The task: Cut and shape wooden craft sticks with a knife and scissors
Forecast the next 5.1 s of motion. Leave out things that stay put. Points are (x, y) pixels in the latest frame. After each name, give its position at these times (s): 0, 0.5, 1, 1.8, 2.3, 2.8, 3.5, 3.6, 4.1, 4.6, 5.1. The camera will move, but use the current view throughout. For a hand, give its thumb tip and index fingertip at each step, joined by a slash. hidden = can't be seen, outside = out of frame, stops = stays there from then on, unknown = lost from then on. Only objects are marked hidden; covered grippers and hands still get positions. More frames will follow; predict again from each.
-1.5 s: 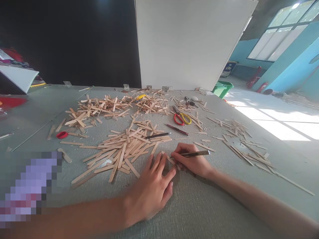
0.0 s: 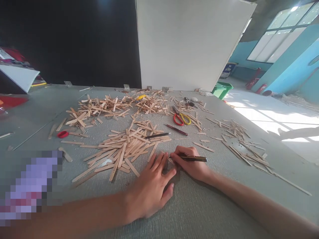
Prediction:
left hand: (173, 184)/(177, 169) (174, 185)/(177, 173) (174, 186)/(175, 175) (173, 187)/(177, 174) (174, 187)/(177, 175) (174, 187)/(175, 176) (176, 190)/(175, 175) (176, 190)/(175, 174) (177, 193)/(175, 174) (178, 195)/(179, 171) (178, 197)/(177, 174)
right hand: (171, 154)/(177, 163) (172, 154)/(181, 163) (172, 155)/(182, 164) (172, 153)/(179, 163) (172, 154)/(181, 163) (173, 154)/(182, 164) (174, 156)/(183, 166) (175, 156)/(183, 166) (175, 155)/(183, 166) (178, 151)/(181, 163) (173, 153)/(180, 163)

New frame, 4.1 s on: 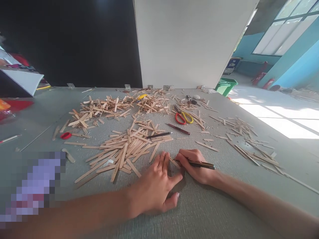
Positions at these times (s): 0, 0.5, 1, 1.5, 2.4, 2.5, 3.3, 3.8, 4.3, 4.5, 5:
left hand: (179, 195)/(178, 175) (180, 197)/(181, 171) (180, 198)/(179, 174) (180, 199)/(178, 175) (181, 198)/(177, 176) (181, 198)/(177, 175) (181, 197)/(178, 173) (180, 198)/(178, 175) (181, 197)/(184, 168) stops

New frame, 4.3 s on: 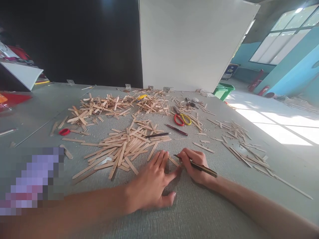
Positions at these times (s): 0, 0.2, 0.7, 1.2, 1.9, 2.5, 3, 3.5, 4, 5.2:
slim dark craft knife: (197, 166) (192, 166) (190, 162) (190, 162) (190, 161) (190, 160) (190, 162) (193, 163) (197, 160) (191, 161)
left hand: (177, 195)/(181, 167) (176, 195)/(178, 169) (176, 195)/(179, 169) (176, 195)/(179, 168) (176, 195)/(179, 168) (177, 195)/(177, 170) (177, 193)/(178, 169) (177, 193)/(180, 168) (177, 195)/(180, 167) (177, 195)/(176, 172)
right hand: (179, 154)/(183, 165) (175, 157)/(181, 165) (173, 155)/(180, 163) (173, 154)/(180, 162) (173, 155)/(179, 162) (173, 153)/(181, 163) (174, 153)/(179, 164) (176, 155)/(184, 166) (179, 150)/(180, 163) (174, 152)/(179, 163)

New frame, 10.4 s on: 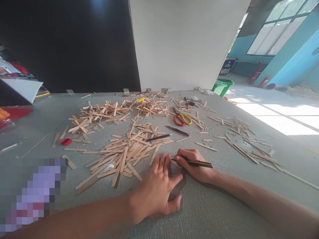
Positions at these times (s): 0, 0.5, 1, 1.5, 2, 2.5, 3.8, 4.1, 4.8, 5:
slim dark craft knife: (193, 163) (193, 162) (194, 163) (193, 163) (193, 163) (193, 163) (198, 160) (190, 168) (186, 154) (185, 154)
wooden craft stick: (176, 163) (176, 163) (176, 163) (176, 163) (176, 163) (176, 163) (168, 162) (163, 161) stops
left hand: (182, 199)/(180, 175) (182, 199)/(180, 175) (181, 199)/(180, 174) (182, 199)/(179, 175) (182, 198)/(179, 175) (182, 199)/(180, 173) (163, 159)/(164, 158) (165, 163)/(158, 170) (167, 159)/(159, 169) (167, 159)/(158, 169)
right hand: (175, 157)/(183, 166) (176, 156)/(185, 165) (176, 156)/(185, 165) (175, 157)/(181, 165) (175, 157)/(184, 166) (176, 157)/(185, 167) (176, 168)/(179, 168) (181, 175)/(170, 165) (193, 154)/(187, 157) (191, 154)/(192, 160)

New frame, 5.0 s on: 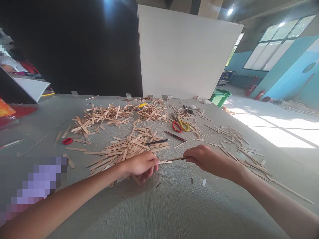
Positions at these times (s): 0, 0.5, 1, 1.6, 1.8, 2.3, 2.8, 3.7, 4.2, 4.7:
slim dark craft knife: (181, 159) (184, 161) (182, 164) (177, 165) (176, 166) (176, 167) (176, 167) (186, 173) (179, 176) (178, 174)
wooden craft stick: (161, 162) (164, 166) (165, 166) (165, 166) (165, 166) (164, 165) (165, 165) (174, 173) (170, 174) (169, 173)
left hand: (165, 162)/(155, 172) (166, 165)/(154, 174) (165, 164)/(155, 173) (160, 166)/(155, 177) (160, 167)/(154, 177) (161, 167)/(155, 179) (162, 166)/(157, 179) (172, 176)/(159, 188) (173, 175)/(159, 187) (170, 176)/(158, 189)
right hand: (187, 159)/(188, 164) (186, 162)/(184, 166) (182, 165)/(186, 168) (185, 166)/(182, 170) (185, 166)/(183, 171) (185, 166)/(182, 171) (186, 166)/(181, 172) (194, 179)/(191, 184) (189, 176)/(186, 183) (187, 174)/(185, 181)

